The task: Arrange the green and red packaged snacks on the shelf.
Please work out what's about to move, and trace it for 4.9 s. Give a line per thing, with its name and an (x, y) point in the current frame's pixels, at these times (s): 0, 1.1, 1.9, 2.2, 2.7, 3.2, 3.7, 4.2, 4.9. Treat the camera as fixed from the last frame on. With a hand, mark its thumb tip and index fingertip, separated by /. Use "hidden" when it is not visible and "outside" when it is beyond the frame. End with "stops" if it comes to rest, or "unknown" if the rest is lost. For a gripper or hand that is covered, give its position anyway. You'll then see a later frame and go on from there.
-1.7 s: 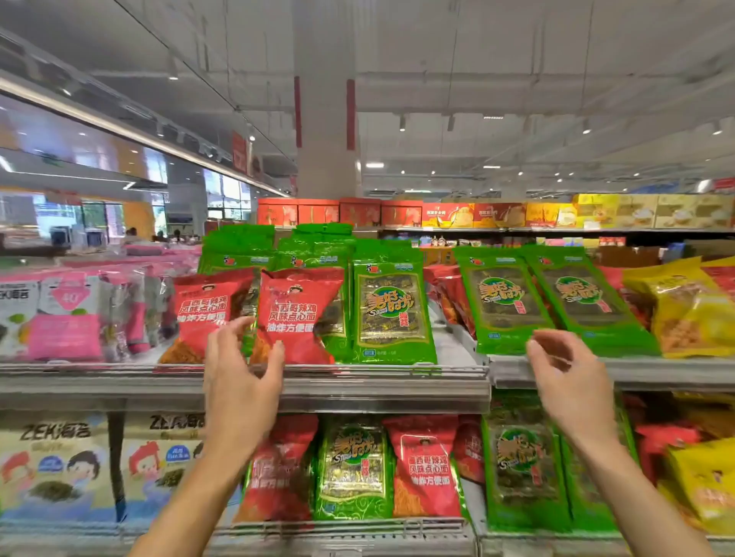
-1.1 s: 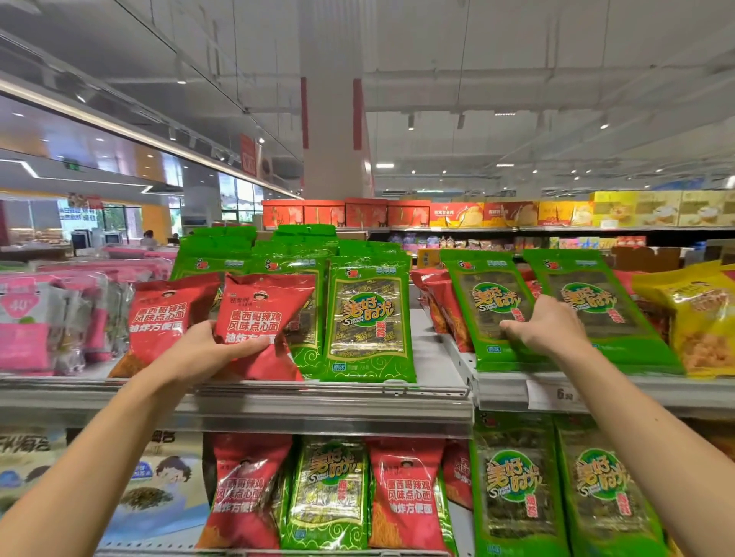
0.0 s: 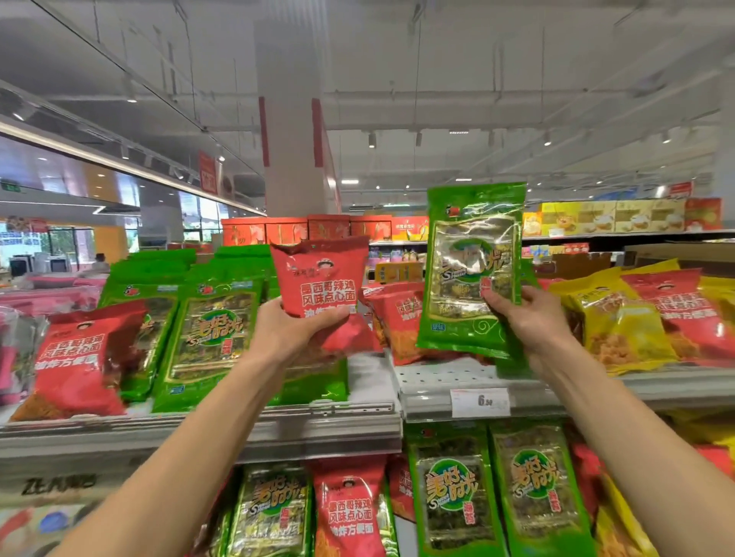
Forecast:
red noodle snack bag: (325, 294) hidden (446, 326) stops
red noodle snack bag: (78, 362) (78, 362) (78, 362) (78, 362) (78, 362) (81, 360) (103, 305) (342, 311) (426, 312)
green seaweed pack: (472, 270) (428, 291) (205, 337) (199, 341) (208, 342) stops
green seaweed pack: (526, 322) (526, 322) (526, 322) (526, 322) (526, 322) (526, 322) (526, 322) (526, 322) (521, 295)
left hand: (349, 315)/(332, 306) (325, 356)/(323, 360) (150, 425)/(151, 417) (160, 422)/(152, 420) (65, 379)/(16, 369) (89, 379)/(74, 385) (143, 332)/(79, 317) (376, 336)/(336, 327) (452, 331)/(411, 320)
right hand: (478, 292)/(503, 288) (432, 321)/(450, 311) (200, 352)/(241, 348) (206, 360)/(233, 364) (248, 367)/(257, 373) (240, 381)/(250, 391) (326, 362)/(324, 368) (522, 322)/(540, 309) (526, 318)/(539, 317)

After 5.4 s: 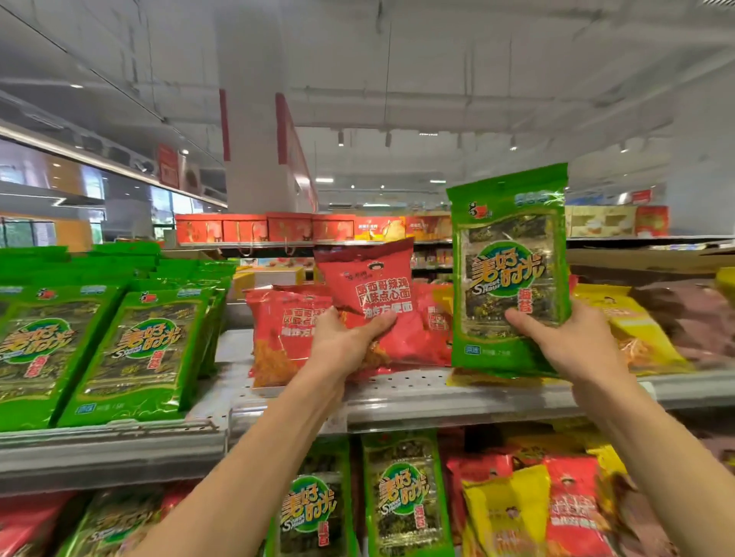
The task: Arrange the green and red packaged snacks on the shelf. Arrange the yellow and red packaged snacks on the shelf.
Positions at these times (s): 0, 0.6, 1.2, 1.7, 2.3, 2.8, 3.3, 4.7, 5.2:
red noodle snack bag: (379, 304) (402, 333) hidden hidden hidden hidden (399, 336) stops
green seaweed pack: (510, 273) (557, 310) (349, 291) outside outside outside outside hidden hidden
yellow snack bag: (479, 330) (479, 330) (479, 330) (479, 330) (479, 330) (479, 330) (479, 330) (502, 326) (520, 328)
left hand: (396, 312)/(372, 307) (418, 330)/(383, 335) (224, 407)/(211, 399) outside outside outside (97, 405)/(100, 399) (517, 327)/(457, 310) (540, 329)/(493, 346)
right hand: (502, 309)/(516, 301) (554, 349)/(560, 334) (351, 334)/(364, 319) (16, 338)/(53, 327) outside outside (164, 395)/(184, 394) (545, 326)/(555, 318) (536, 336)/(529, 325)

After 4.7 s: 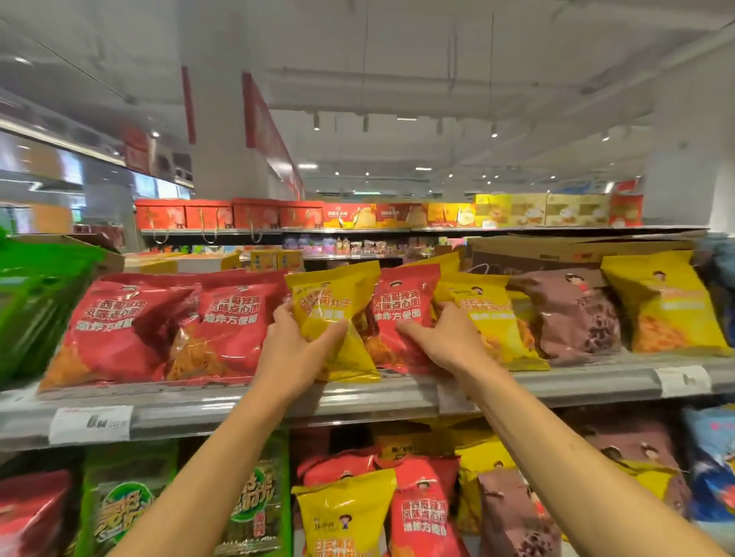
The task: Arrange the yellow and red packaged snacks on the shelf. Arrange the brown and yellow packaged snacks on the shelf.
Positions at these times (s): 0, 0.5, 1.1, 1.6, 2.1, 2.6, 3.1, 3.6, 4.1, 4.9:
yellow snack bag: (334, 319) (336, 322) (323, 307) (413, 308) stops
red noodle snack bag: (402, 316) (400, 317) (437, 268) (554, 293) (463, 291) (315, 305) (296, 323) stops
left hand: (345, 321)/(298, 301) (361, 323)/(316, 341) (356, 323)/(325, 325) (450, 316)/(404, 312) (368, 300)/(358, 314) (256, 385)/(241, 381) (259, 391)/(233, 393) (392, 365)/(385, 359) (651, 364)/(645, 363) (616, 322)/(543, 313)
right hand: (394, 320)/(418, 311) (378, 330)/(388, 318) (421, 286)/(430, 277) (536, 312)/(544, 296) (446, 319)/(455, 301) (296, 334)/(313, 312) (268, 336)/(301, 329) (410, 330)/(416, 332) (713, 379)/(726, 386) (686, 303)/(698, 299)

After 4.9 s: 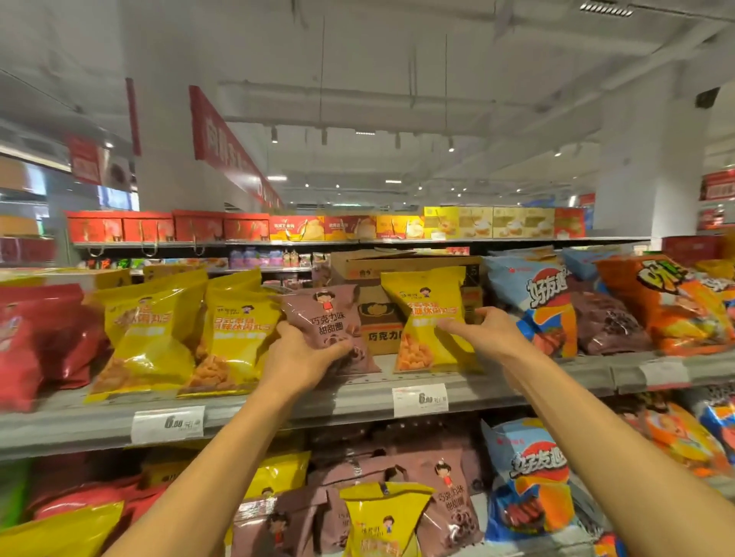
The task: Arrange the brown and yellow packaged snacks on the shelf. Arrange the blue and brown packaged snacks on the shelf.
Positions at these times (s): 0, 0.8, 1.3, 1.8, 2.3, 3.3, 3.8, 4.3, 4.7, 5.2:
brown chocolate ring snack bag: (328, 330) (389, 317) (435, 320) (446, 323) stops
yellow snack bag: (431, 319) (474, 296) (510, 313) (381, 305) (324, 328) stops
blue potato chip bag: (536, 302) (536, 302) (536, 302) (536, 302) (536, 302) (536, 302) (529, 309) (527, 311) (529, 304) (598, 305)
brown chocolate ring snack bag: (606, 322) (606, 322) (606, 322) (606, 322) (606, 322) (606, 322) (606, 322) (593, 320) (625, 294) (729, 295)
left hand: (350, 340)/(298, 331) (411, 336)/(387, 315) (454, 336)/(441, 351) (305, 385)/(290, 389) (311, 393)/(295, 390) (515, 347)/(500, 334) (577, 330)/(525, 314) (565, 327)/(546, 332) (567, 319)/(539, 316) (629, 317)/(614, 325)
right hand: (433, 320)/(471, 314) (467, 312)/(473, 296) (502, 326)/(506, 314) (368, 319)/(378, 311) (308, 341)/(325, 334) (591, 345)/(599, 355) (633, 315)/(637, 304) (582, 325)/(583, 320) (614, 308)/(622, 298) (711, 304)/(715, 300)

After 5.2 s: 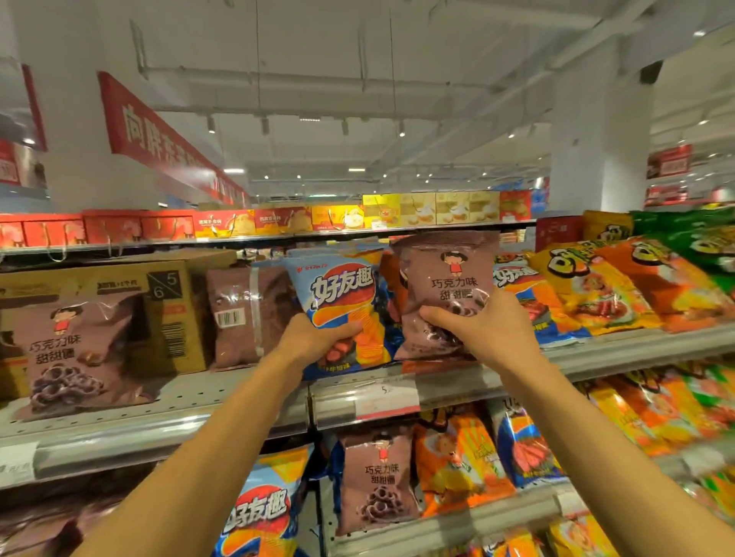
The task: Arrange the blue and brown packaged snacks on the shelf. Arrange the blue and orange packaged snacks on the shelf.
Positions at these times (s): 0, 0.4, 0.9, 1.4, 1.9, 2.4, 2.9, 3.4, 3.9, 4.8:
brown chocolate ring snack bag: (448, 294) (420, 306) (262, 311) (233, 331) stops
orange potato stick bag: (444, 303) (444, 303) (444, 303) (444, 303) (444, 303) (444, 303) (444, 303) (441, 295) (513, 286) (532, 294)
blue potato chip bag: (532, 301) (532, 301) (532, 301) (532, 301) (532, 301) (532, 301) (526, 303) (525, 283) (626, 263) (501, 270)
left hand: (362, 325)/(350, 334) (356, 327)/(345, 332) (204, 402)/(174, 410) (199, 406)/(182, 398) (331, 392)/(328, 389) (457, 336)/(420, 313) (471, 313)/(436, 315) (474, 303)/(415, 302) (543, 298)/(484, 291) (442, 346)/(428, 364)
right hand: (419, 307)/(449, 299) (390, 323)/(419, 312) (224, 330)/(281, 318) (190, 359)/(264, 345) (329, 353)/(355, 337) (539, 334)/(552, 341) (518, 306)/(521, 306) (519, 295)/(529, 298) (613, 273)/(620, 268) (493, 286)/(500, 269)

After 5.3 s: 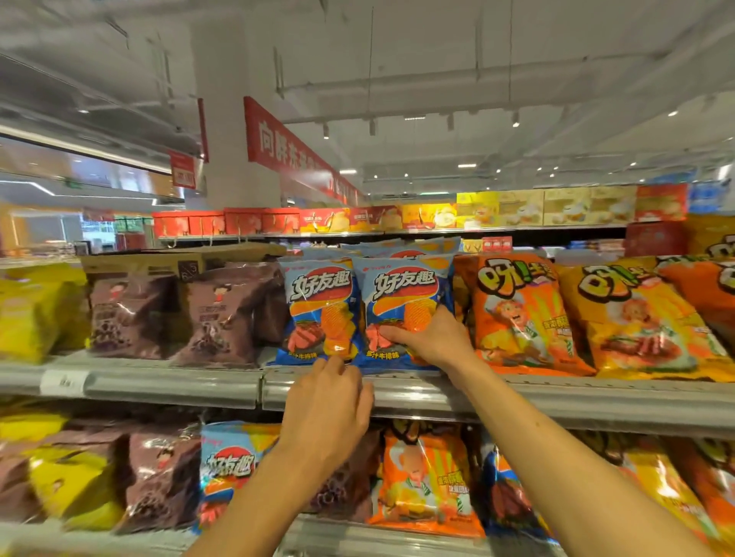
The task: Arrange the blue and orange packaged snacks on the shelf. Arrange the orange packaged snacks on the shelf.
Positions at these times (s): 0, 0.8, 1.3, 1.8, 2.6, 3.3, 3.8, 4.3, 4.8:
yellow potato stick bag: (637, 319) (637, 319) (637, 319) (637, 319) (676, 313) outside outside outside outside
orange potato stick bag: (712, 301) (712, 301) (712, 301) (712, 301) outside outside outside outside (617, 305)
left hand: (369, 375)/(356, 383) (612, 405)/(620, 415) outside outside (708, 327)/(655, 323) outside/(713, 321) outside/(724, 307) (712, 351)/(669, 366) (634, 388)/(619, 393)
right hand: (375, 325)/(411, 317) (681, 396)/(702, 405) outside outside outside outside outside outside (627, 311)/(635, 295)

